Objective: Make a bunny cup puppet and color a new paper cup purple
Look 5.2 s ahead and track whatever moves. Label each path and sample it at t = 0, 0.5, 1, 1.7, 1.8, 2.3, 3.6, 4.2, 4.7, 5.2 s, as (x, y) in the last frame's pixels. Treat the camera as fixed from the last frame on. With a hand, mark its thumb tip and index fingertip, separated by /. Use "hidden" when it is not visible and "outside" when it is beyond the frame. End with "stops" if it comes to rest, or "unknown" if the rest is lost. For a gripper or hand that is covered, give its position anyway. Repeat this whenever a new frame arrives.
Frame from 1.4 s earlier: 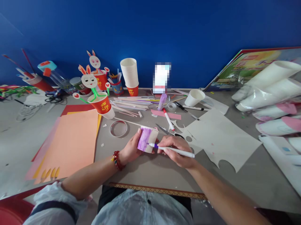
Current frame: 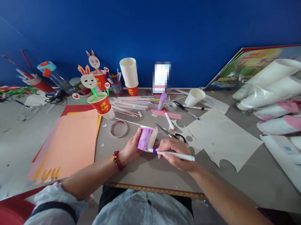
purple marker with white barrel: (171, 154) (172, 154) (173, 152) (172, 149) (170, 152) (171, 157) (174, 152) (170, 153) (174, 143) (170, 151)
right hand: (164, 149)/(160, 150) (163, 151)/(159, 153) (165, 151)/(160, 152) (164, 147)/(160, 148) (163, 152)/(159, 153) (163, 156)/(160, 156) (165, 151)/(162, 154) (164, 149)/(160, 150) (166, 143)/(162, 142) (164, 148)/(161, 148)

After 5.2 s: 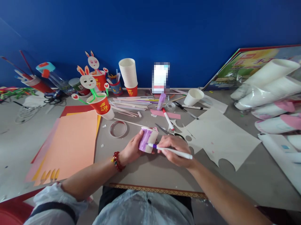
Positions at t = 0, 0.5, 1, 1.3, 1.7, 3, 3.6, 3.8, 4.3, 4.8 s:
purple marker with white barrel: (170, 151) (172, 146) (170, 150) (169, 154) (170, 157) (167, 163) (172, 146) (170, 149) (170, 155) (173, 144)
left hand: (144, 129)/(155, 130) (143, 128)/(156, 130) (143, 127)/(155, 130) (143, 128)/(156, 130) (143, 127)/(154, 129) (145, 130)/(150, 126) (142, 128)/(152, 127) (143, 128)/(155, 129) stops
right hand: (164, 147)/(161, 147) (165, 145)/(161, 144) (163, 148)/(160, 150) (162, 151)/(159, 152) (163, 154)/(159, 156) (160, 157)/(157, 160) (165, 143)/(162, 141) (162, 149)/(159, 148) (164, 149)/(160, 150) (164, 145)/(161, 144)

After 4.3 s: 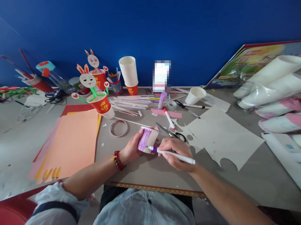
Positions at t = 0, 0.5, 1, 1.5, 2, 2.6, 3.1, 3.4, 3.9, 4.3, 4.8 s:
purple marker with white barrel: (171, 154) (174, 144) (168, 159) (171, 155) (166, 159) (171, 148) (170, 156) (169, 155) (172, 150) (173, 153) (170, 152)
right hand: (164, 149)/(161, 150) (165, 144)/(161, 144) (162, 154)/(158, 156) (162, 155)/(158, 156) (161, 156)/(158, 159) (163, 146)/(161, 147) (163, 149)/(160, 150) (163, 150)/(160, 152) (163, 149)/(160, 150) (164, 153)/(161, 153) (161, 150)/(159, 151)

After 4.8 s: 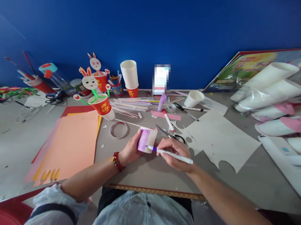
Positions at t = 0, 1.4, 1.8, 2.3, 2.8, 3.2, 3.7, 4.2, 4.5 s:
purple marker with white barrel: (170, 154) (169, 154) (170, 155) (168, 155) (172, 147) (173, 145) (171, 154) (169, 163) (168, 164)
right hand: (161, 152)/(159, 152) (161, 151)/(159, 153) (160, 154)/(158, 155) (162, 150)/(159, 151) (163, 145)/(161, 145) (164, 145)/(161, 145) (162, 152)/(159, 155) (160, 157)/(158, 160) (159, 158)/(158, 160)

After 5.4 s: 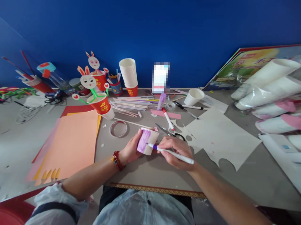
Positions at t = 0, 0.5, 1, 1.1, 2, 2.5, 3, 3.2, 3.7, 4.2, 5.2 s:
purple marker with white barrel: (171, 153) (173, 145) (168, 158) (172, 147) (170, 153) (172, 148) (173, 145) (170, 151) (171, 150) (167, 159) (171, 153)
right hand: (163, 147)/(161, 148) (164, 144)/(161, 145) (161, 151)/(159, 153) (163, 146)/(161, 148) (161, 154)/(158, 156) (164, 144)/(162, 143) (165, 142)/(162, 140) (162, 147)/(160, 147) (162, 147)/(159, 148) (159, 153)/(157, 155) (162, 148)/(159, 148)

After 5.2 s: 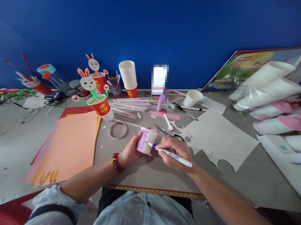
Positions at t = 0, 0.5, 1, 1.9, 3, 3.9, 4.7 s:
purple marker with white barrel: (170, 154) (170, 154) (171, 149) (171, 148) (168, 158) (172, 150) (171, 148)
right hand: (161, 149)/(158, 149) (161, 148)/(157, 149) (162, 147)/(158, 148) (160, 150)/(157, 151) (158, 154)/(156, 158) (164, 146)/(160, 146) (161, 148)/(158, 149)

